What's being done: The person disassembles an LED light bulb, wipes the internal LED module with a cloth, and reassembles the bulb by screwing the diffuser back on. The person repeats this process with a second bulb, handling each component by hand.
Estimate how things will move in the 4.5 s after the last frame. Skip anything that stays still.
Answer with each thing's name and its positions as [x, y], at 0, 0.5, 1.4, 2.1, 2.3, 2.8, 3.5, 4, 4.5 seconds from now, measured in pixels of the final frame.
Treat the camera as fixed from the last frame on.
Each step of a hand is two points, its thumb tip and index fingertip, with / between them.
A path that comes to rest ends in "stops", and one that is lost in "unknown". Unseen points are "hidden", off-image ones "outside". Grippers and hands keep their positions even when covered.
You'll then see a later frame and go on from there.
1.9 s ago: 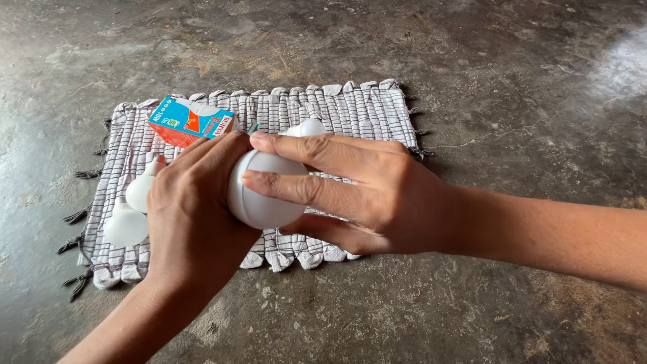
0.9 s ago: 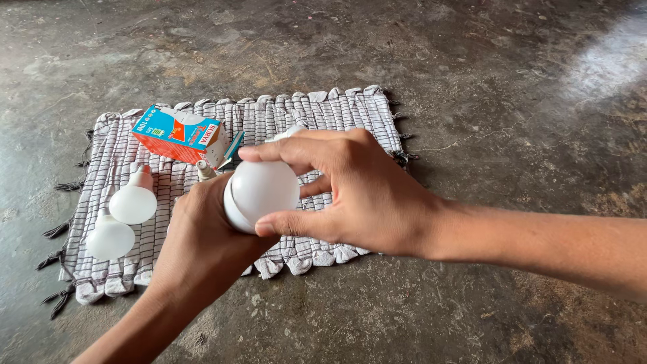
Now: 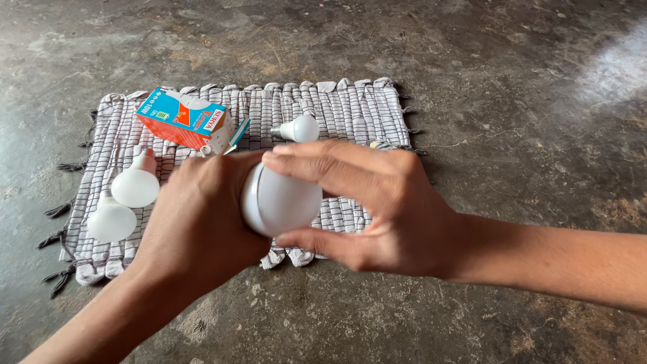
white LED bulb body with metal base: [250, 201] [231, 176] [251, 175] [223, 177] [255, 179] [256, 172] [262, 176] [269, 193] [269, 183]
frosted white diffuser dome: [289, 199] [275, 170] [303, 167] [274, 153] [280, 107] [313, 161] [310, 143] [319, 184] [312, 177]
left hand: [274, 233]/[274, 180] [240, 199]/[226, 158] [256, 203]/[251, 144] [301, 205]/[286, 173] [313, 201]/[293, 167] [294, 200]/[269, 135] [304, 193]/[287, 138] [296, 227]/[281, 161] [273, 201]/[270, 150]
right hand: [276, 252]/[255, 159] [264, 189]/[253, 130] [292, 169]/[270, 129] [306, 204]/[252, 124] [267, 160]/[243, 67] [299, 224]/[285, 108] [302, 180]/[290, 82] [306, 228]/[302, 142] [306, 195]/[293, 151]

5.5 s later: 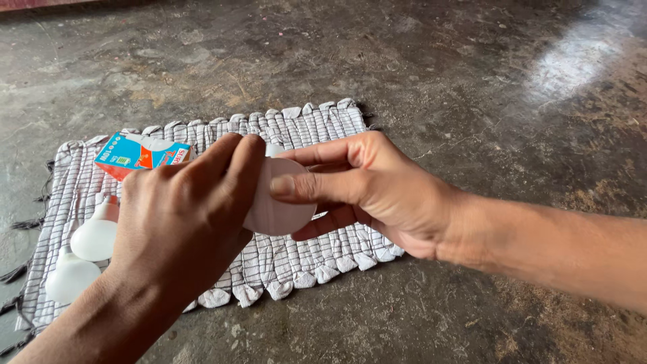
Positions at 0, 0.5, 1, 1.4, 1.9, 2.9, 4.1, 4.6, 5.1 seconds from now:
white LED bulb body with metal base: [255, 198] [245, 206] [250, 197] [256, 199] [267, 201] [274, 195] [315, 189] [327, 178] [328, 177]
frosted white diffuser dome: [290, 199] [270, 184] [276, 168] [290, 179] [298, 186] [311, 179] [255, 191] [274, 186] [269, 186]
left hand: [250, 209]/[242, 169] [282, 223]/[268, 200] [280, 211]/[264, 203] [273, 208]/[257, 195] [316, 208]/[303, 186] [298, 222]/[285, 193] [250, 199]/[252, 168] [286, 220]/[275, 143] [273, 219]/[267, 150]
right hand: [286, 194]/[262, 183] [250, 190]/[277, 182] [241, 152]/[249, 141] [269, 156]/[229, 145] [276, 149]/[228, 144] [298, 149]/[254, 162] [308, 225]/[286, 153] [335, 179]/[301, 156] [331, 207]/[306, 147]

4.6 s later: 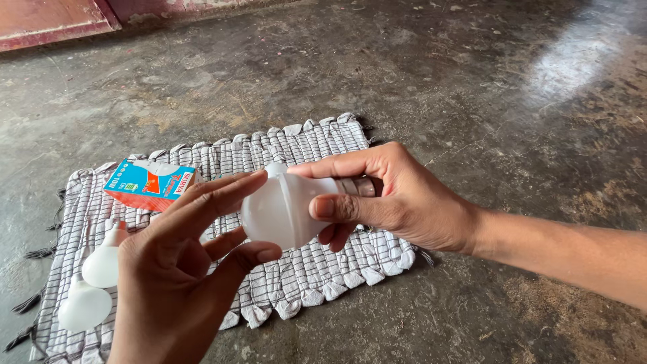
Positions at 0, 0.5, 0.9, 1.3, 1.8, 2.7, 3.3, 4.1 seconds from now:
white LED bulb body with metal base: [318, 200] [318, 201] [320, 208] [303, 201] [299, 196] [287, 200] [281, 199] [279, 156]
frosted white diffuser dome: [264, 212] [260, 212] [262, 214] [242, 193] [251, 210] [242, 214] [237, 210] [222, 177]
left hand: [278, 246]/[263, 169] [264, 247]/[257, 174] [233, 218]/[269, 184] [217, 205]/[251, 182] [235, 209]/[252, 187] [233, 220]/[261, 183] [223, 209]/[258, 179] [235, 198]/[237, 148]
right hand: [324, 204]/[292, 177] [322, 233]/[295, 170] [334, 228]/[307, 188] [313, 229]/[282, 180] [314, 235]/[276, 175] [293, 251]/[251, 181] [288, 244]/[243, 175] [267, 204]/[241, 140]

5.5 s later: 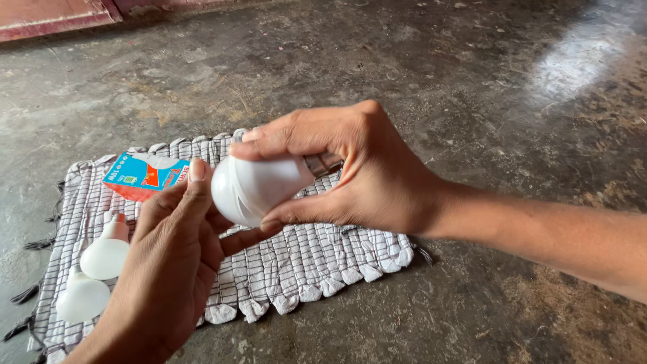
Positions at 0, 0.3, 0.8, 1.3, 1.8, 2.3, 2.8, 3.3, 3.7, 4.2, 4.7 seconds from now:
white LED bulb body with metal base: [275, 180] [283, 166] [278, 177] [296, 185] [287, 178] [284, 172] [282, 175] [279, 172] [292, 172] [292, 174] [305, 200]
frosted white diffuser dome: [225, 196] [227, 179] [228, 180] [236, 186] [229, 188] [228, 181] [226, 181] [243, 200] [246, 191] [245, 189] [252, 195]
left hand: [192, 154]/[253, 180] [190, 160]/[235, 157] [218, 177]/[241, 147] [248, 205]/[243, 149] [232, 200]/[238, 152] [234, 195]/[236, 142] [220, 178]/[241, 147] [212, 172]/[253, 172] [221, 178]/[257, 165] [228, 178]/[257, 157] [250, 196]/[270, 163]
right hand: [268, 217]/[239, 152] [271, 208]/[245, 143] [268, 220]/[236, 153] [275, 235]/[247, 162] [277, 224]/[251, 151] [271, 219]/[243, 142] [274, 216]/[240, 141] [297, 211]/[250, 188] [291, 213]/[256, 146] [287, 221]/[250, 149] [301, 247]/[269, 178]

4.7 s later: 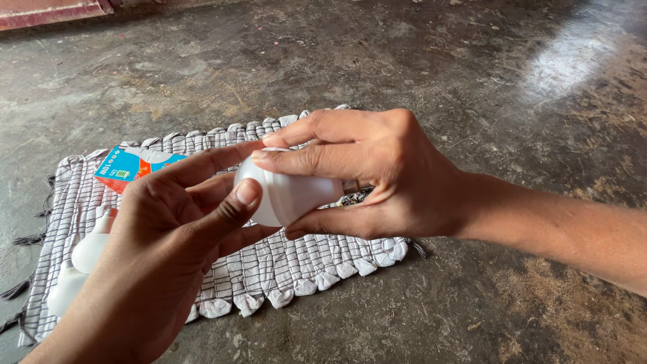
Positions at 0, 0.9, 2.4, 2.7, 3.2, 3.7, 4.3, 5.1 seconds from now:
white LED bulb body with metal base: [303, 192] [211, 7] hidden hidden hidden hidden hidden hidden
frosted white diffuser dome: [251, 187] outside hidden hidden hidden hidden hidden hidden
left hand: [249, 187]/[269, 155] outside/[198, 46] unknown
right hand: [299, 239]/[267, 169] outside unknown

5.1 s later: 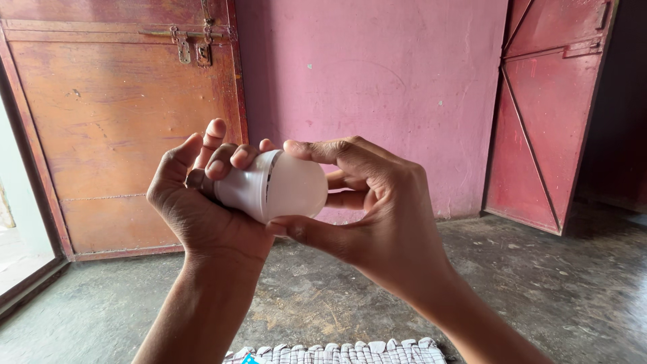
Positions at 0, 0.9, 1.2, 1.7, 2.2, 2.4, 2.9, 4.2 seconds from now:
white LED bulb body with metal base: [241, 187] [254, 199] [261, 212] [257, 218] [248, 220] [251, 216] [257, 216] [227, 185]
frosted white diffuser dome: [297, 188] [291, 214] [302, 219] [295, 231] [289, 229] [293, 229] [295, 231] [281, 199]
left hand: [194, 141]/[216, 133] [247, 153]/[255, 147] [238, 165]/[247, 164] [235, 173]/[243, 172] [224, 177]/[232, 174] [226, 176]/[234, 173] [239, 171]/[245, 173] [205, 128]/[209, 138]
right hand: [279, 224]/[293, 153] [273, 251]/[279, 184] [281, 236]/[301, 181] [269, 265]/[286, 193] [274, 253]/[286, 196] [261, 258]/[272, 198] [261, 256]/[272, 198] [255, 237]/[288, 153]

